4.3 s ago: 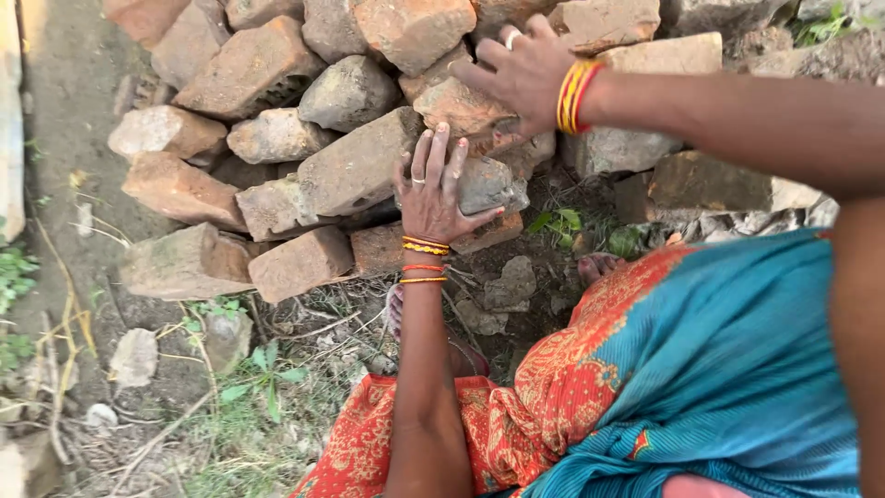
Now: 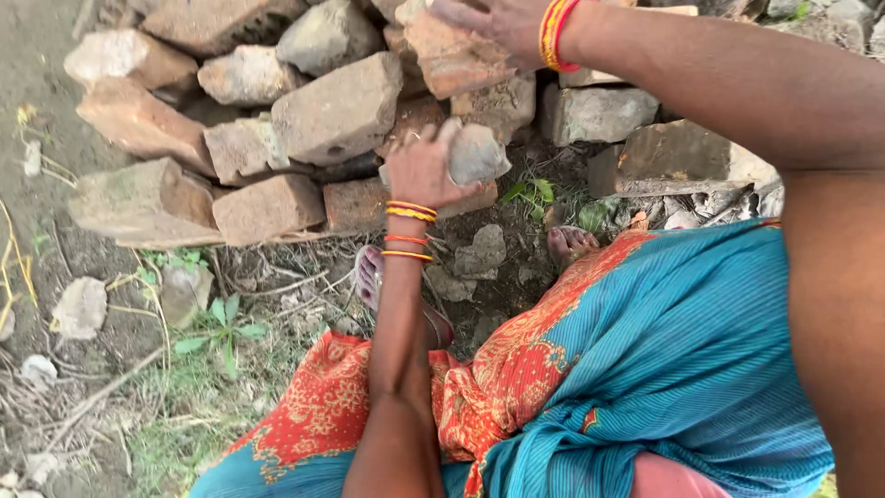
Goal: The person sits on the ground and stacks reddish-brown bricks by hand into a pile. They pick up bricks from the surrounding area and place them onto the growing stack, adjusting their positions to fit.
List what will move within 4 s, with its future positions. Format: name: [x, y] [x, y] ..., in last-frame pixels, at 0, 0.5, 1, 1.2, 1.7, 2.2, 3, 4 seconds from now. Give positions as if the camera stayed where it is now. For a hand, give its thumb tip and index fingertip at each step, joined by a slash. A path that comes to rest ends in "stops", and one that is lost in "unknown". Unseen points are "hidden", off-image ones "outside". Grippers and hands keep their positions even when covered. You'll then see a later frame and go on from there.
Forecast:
gray brick with a dark streak: [456, 156] [437, 140] stops
large tan brick: [337, 109] [337, 109] [337, 109] [337, 109] [335, 118] [341, 114] [339, 106] [338, 86]
left hand: [471, 191]/[454, 129] [459, 170]/[436, 95] [463, 134]/[426, 61] [389, 75]/outside [331, 171]/[315, 74] [343, 168]/[328, 60] [341, 143]/[316, 60] [333, 115]/[325, 31]

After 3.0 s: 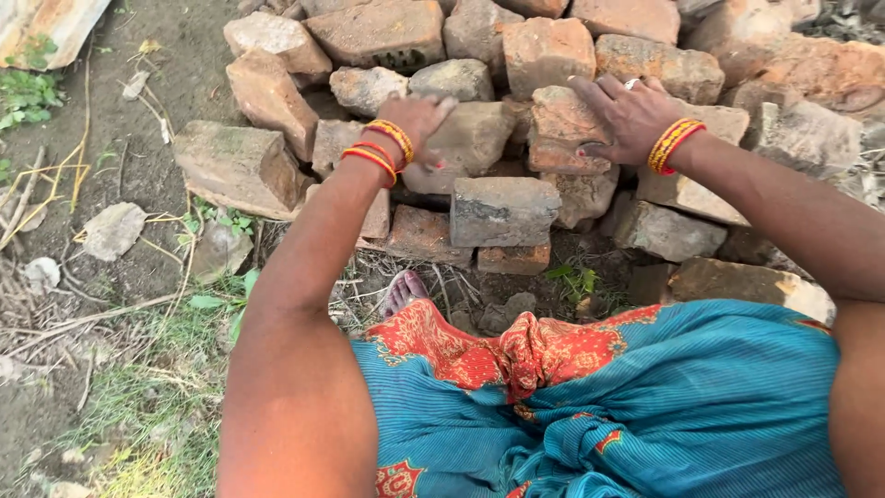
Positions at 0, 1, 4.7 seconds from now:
large tan brick: [454, 142] [462, 124] [443, 117]
left hand: [440, 170]/[453, 104] [443, 148]/[468, 88] [340, 172]/[357, 107]
right hand: [577, 157]/[575, 77] [553, 54]/[583, 52] unknown

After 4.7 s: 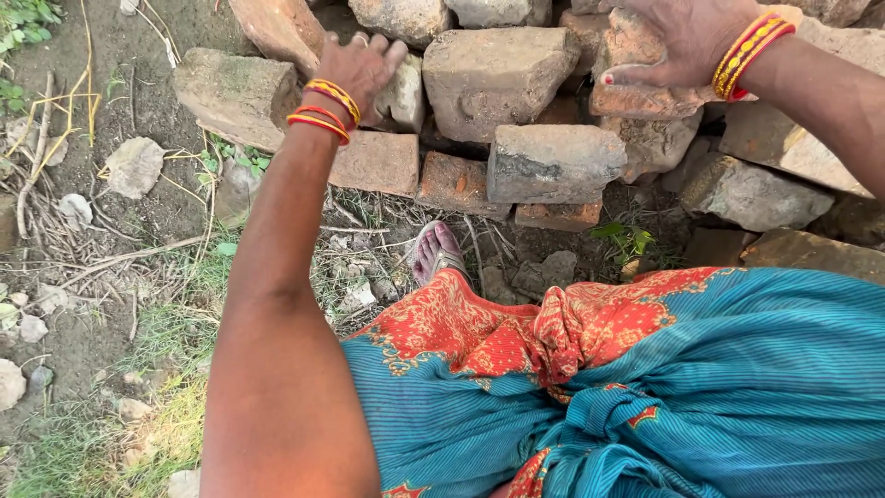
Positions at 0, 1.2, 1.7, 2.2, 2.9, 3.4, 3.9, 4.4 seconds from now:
short reddish-brown brick: [368, 160] [372, 130] [388, 128] [398, 128] [397, 139] stops
greenish-tan broken brick: [235, 95] [235, 95] [235, 95] [235, 95] [235, 95] [253, 83] [244, 101] [235, 117]
pale chipped half brick: [383, 91] [379, 67] stops
left hand: [374, 125]/[394, 46] [372, 167]/[391, 85] [370, 164]/[366, 71] [387, 183]/[391, 82] [286, 120]/[276, 29] [267, 139]/[273, 46] [272, 90]/[292, 50] [268, 160]/[280, 79]

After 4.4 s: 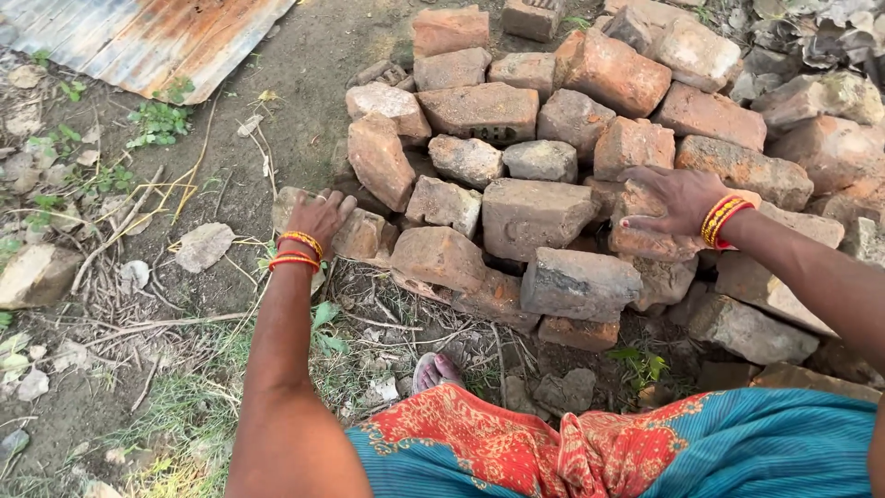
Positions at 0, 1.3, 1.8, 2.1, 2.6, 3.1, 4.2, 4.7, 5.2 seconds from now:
left hand: [323, 260]/[353, 201] [361, 206]/[375, 192] [340, 214]/[372, 193] [333, 227]/[358, 203] [325, 246]/[365, 195] [318, 255]/[364, 201] [322, 257]/[349, 205] stops

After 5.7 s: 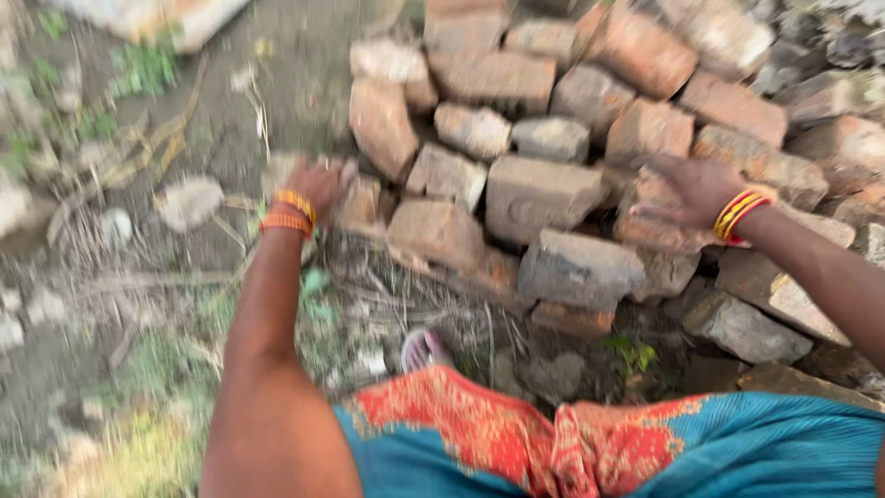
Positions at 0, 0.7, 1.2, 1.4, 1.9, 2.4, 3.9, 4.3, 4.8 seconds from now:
greenish-tan broken brick: [324, 194] [334, 199] [360, 172] [359, 172] [357, 175] stops
left hand: [325, 216]/[353, 164] [336, 210]/[354, 175] [378, 188]/[399, 160] [374, 216]/[408, 160] [389, 218]/[412, 164] [453, 225]/[461, 175] [473, 243]/[488, 206] stops
right hand: [644, 212]/[649, 154] [654, 211]/[658, 156] [643, 216]/[650, 159] [638, 218]/[646, 163] [635, 221]/[642, 165] stops

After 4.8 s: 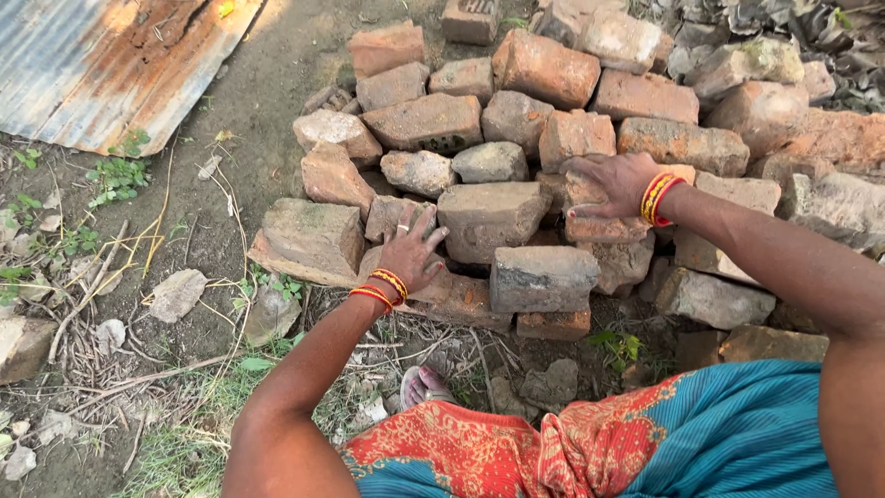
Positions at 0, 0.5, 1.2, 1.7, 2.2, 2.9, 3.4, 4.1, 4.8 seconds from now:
short reddish-brown brick: [405, 275] [405, 275] [405, 275] [405, 275] [405, 275] [405, 275] [405, 275] [405, 275] [391, 263]
left hand: [438, 268]/[444, 230] [437, 268]/[444, 231] [438, 268]/[443, 231] [437, 268]/[443, 230] [437, 268]/[442, 231] [438, 269]/[443, 231] [437, 269]/[444, 232] [436, 268]/[412, 210] [414, 263]/[420, 244]
right hand: [574, 217]/[568, 162] [573, 219]/[569, 166] [572, 220]/[568, 164] [571, 219]/[567, 166] [570, 220]/[566, 166] [572, 220]/[567, 166] [572, 221]/[567, 166] [590, 239]/[569, 159] [587, 224]/[566, 152]

